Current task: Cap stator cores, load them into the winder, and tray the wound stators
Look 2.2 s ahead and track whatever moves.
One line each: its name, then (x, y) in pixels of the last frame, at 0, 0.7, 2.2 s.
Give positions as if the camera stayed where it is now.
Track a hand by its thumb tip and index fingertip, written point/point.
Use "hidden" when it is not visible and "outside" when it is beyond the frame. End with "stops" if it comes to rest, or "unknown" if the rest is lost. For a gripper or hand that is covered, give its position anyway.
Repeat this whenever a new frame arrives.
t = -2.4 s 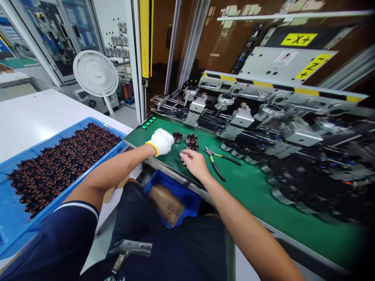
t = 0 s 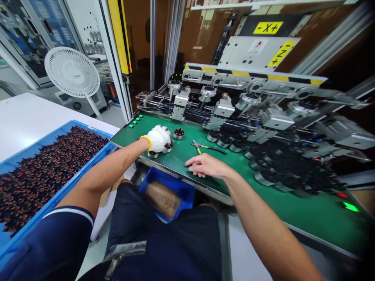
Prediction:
copper-wound stator: (179, 133) (180, 134) (148, 173)
cutters with green-black handles: (201, 148) (201, 148) (213, 159)
left hand: (167, 151)/(165, 147) (177, 140)/(177, 134) (154, 184)/(149, 175)
right hand: (189, 167)/(185, 164) (178, 137)/(178, 141) (215, 164)/(213, 161)

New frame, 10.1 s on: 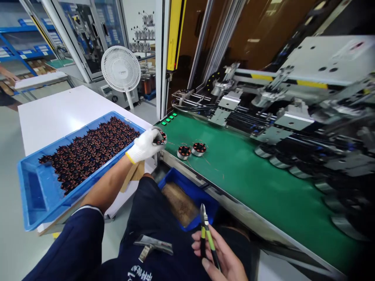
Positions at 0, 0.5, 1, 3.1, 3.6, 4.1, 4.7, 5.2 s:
copper-wound stator: (160, 138) (161, 180) (160, 184) hidden (21, 177) hidden hidden hidden
copper-wound stator: (184, 152) (184, 152) (184, 152) (184, 152) (184, 152) (185, 152) (179, 159) (175, 186)
cutters with green-black handles: (205, 230) (188, 219) (190, 219) hidden hidden (210, 235) (208, 226) (203, 225)
left hand: (163, 146)/(161, 142) (166, 193)/(161, 186) (164, 195)/(160, 190) (57, 157)/(49, 153) (142, 186)/(145, 165) (176, 157)/(180, 145) (181, 168)/(179, 163) (182, 195)/(176, 190)
right hand: (207, 251)/(204, 225) (189, 248)/(189, 211) (191, 243)/(183, 212) unknown

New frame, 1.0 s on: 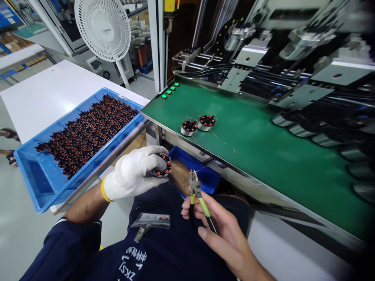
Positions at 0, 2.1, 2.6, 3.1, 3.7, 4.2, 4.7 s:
copper-wound stator: (162, 165) hidden (15, 169) hidden hidden hidden hidden
copper-wound stator: (189, 127) (189, 127) (189, 127) (190, 128) (182, 137) (179, 165) (175, 166)
cutters with green-black handles: (197, 198) hidden hidden (217, 209) (216, 202) (212, 203) (211, 206)
left hand: (167, 177)/(163, 171) (51, 145)/(42, 142) (143, 168)/(145, 145) (179, 134)/(183, 120) (186, 146)/(183, 140) (187, 175)/(181, 170) (182, 177)/(177, 173)

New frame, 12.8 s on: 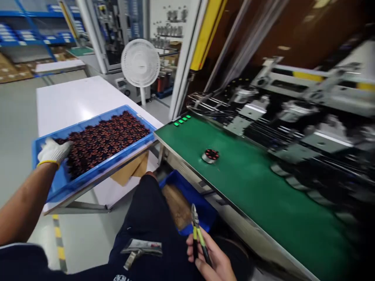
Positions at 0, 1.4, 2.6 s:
copper-wound stator: (211, 155) (181, 185) (175, 186)

